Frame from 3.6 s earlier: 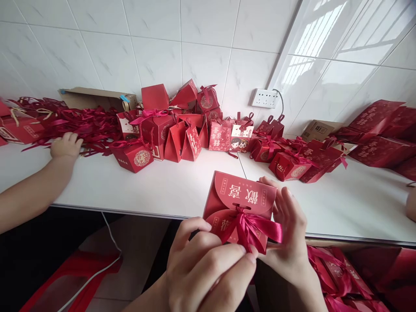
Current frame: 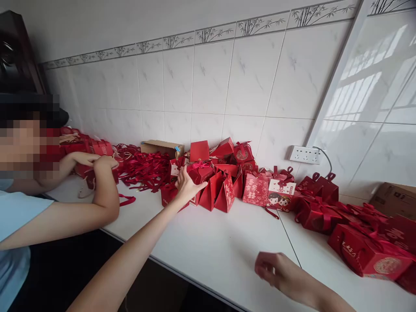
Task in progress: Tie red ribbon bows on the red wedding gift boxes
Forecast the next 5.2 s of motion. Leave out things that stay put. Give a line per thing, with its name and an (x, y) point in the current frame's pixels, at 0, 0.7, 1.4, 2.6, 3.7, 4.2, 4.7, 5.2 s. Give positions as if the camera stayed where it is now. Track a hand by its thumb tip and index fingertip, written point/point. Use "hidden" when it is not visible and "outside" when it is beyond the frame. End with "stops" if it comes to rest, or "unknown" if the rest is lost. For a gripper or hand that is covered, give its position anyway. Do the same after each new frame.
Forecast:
red gift box with gold emblem, ribbon and cord handle: (199, 177) (230, 198) (266, 223) (257, 240) (261, 224) (260, 231) (249, 237) (253, 235)
right hand: (257, 269)/(259, 279) (284, 217)/(277, 223) (297, 215)/(287, 214) (273, 223)/(280, 234) (295, 172)/(292, 179) (301, 168)/(296, 177) (259, 220)/(272, 232) (262, 222)/(267, 236)

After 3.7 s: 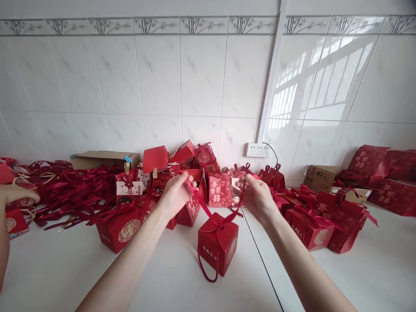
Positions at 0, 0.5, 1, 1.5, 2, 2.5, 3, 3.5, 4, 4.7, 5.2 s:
red gift box with gold emblem, ribbon and cord handle: (218, 244) (216, 257) (211, 259) (218, 251) (217, 252) (217, 252) (218, 252) (218, 252) (217, 250) stops
left hand: (188, 172)/(186, 178) (197, 182)/(195, 176) (196, 231)/(190, 236) (207, 231)/(200, 232) (206, 231)/(194, 238) (205, 232)/(196, 239) (206, 232)/(197, 239) (206, 232)/(197, 239) (205, 231)/(197, 236) (201, 228)/(192, 237) (200, 231)/(190, 237)
right hand: (245, 175)/(245, 182) (248, 171)/(246, 181) (219, 235)/(234, 244) (224, 234)/(232, 247) (225, 235)/(234, 252) (226, 236)/(235, 253) (226, 237)/(235, 254) (226, 237)/(234, 254) (226, 235)/(235, 252) (231, 231)/(237, 246) (232, 230)/(240, 244)

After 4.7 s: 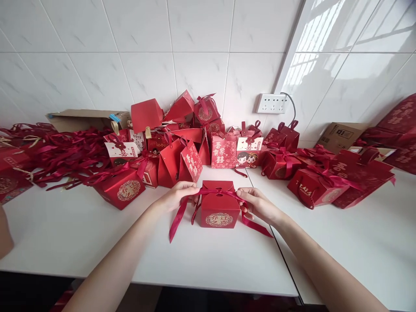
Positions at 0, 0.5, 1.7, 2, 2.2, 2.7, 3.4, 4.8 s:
left hand: (202, 190)/(193, 198) (201, 193)/(191, 198) (199, 196)/(186, 197) (200, 196)/(187, 199) (200, 197)/(188, 198) (203, 199)/(190, 201) stops
right hand: (235, 192)/(241, 205) (236, 191)/(243, 204) (237, 194)/(249, 201) (235, 195)/(246, 204) (235, 195)/(243, 206) (235, 195)/(240, 206) stops

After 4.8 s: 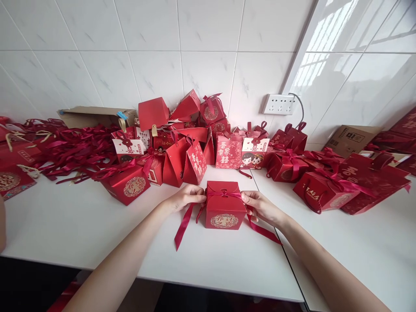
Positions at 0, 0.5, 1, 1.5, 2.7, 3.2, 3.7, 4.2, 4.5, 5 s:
red gift box with gold emblem, ribbon and cord handle: (224, 206) (223, 205) (224, 207) (221, 208) (223, 247) stops
left hand: (209, 199)/(193, 199) (205, 191)/(199, 199) (206, 196)/(193, 199) (204, 191)/(192, 194) (219, 211)/(217, 219) (203, 214)/(215, 211) (207, 221)/(195, 225) (199, 217)/(195, 221) (199, 210)/(207, 214) (196, 215)/(205, 222)
right hand: (239, 194)/(244, 207) (238, 194)/(245, 208) (242, 196)/(247, 206) (248, 195)/(250, 203) (218, 212)/(216, 202) (217, 214)/(214, 208) (216, 213)/(215, 208) (218, 213)/(215, 209) (218, 213)/(215, 206) (219, 212)/(216, 204)

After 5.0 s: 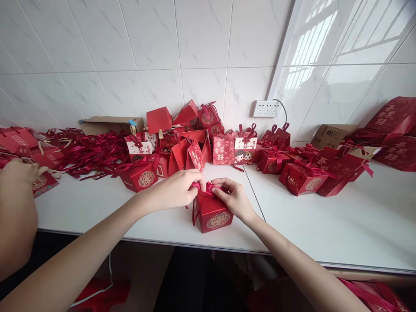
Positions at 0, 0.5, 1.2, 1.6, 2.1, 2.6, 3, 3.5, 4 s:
left hand: (195, 187)/(201, 193) (211, 179)/(214, 187) (206, 186)/(209, 188) (215, 191)/(210, 198) (210, 188)/(212, 197) (214, 187)/(217, 194) (213, 186)/(214, 198) (210, 186)/(211, 196) (205, 194)/(205, 200)
right hand: (212, 188)/(210, 184) (212, 189)/(210, 188) (214, 187)/(224, 184) (215, 187)/(222, 187) (215, 187)/(220, 190) (220, 190)/(218, 190) (219, 191)/(217, 196) (224, 191)/(223, 194) (232, 195)/(231, 198)

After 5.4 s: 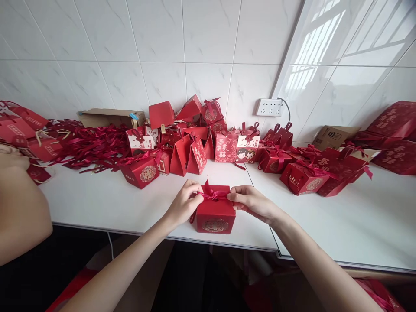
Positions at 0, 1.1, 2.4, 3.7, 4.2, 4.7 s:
red gift box with gold emblem, ribbon and cord handle: (216, 211) (214, 217) (214, 220) (215, 221) (219, 221) (219, 221)
left hand: (201, 196)/(198, 201) (203, 201)/(195, 209) (217, 203)/(216, 208) (216, 204)/(218, 209) (214, 223)/(220, 218) unknown
right hand: (226, 196)/(233, 203) (231, 205)/(240, 212) (240, 192)/(243, 201) (208, 185)/(206, 188) (212, 170)/(212, 174) (246, 188)/(243, 197)

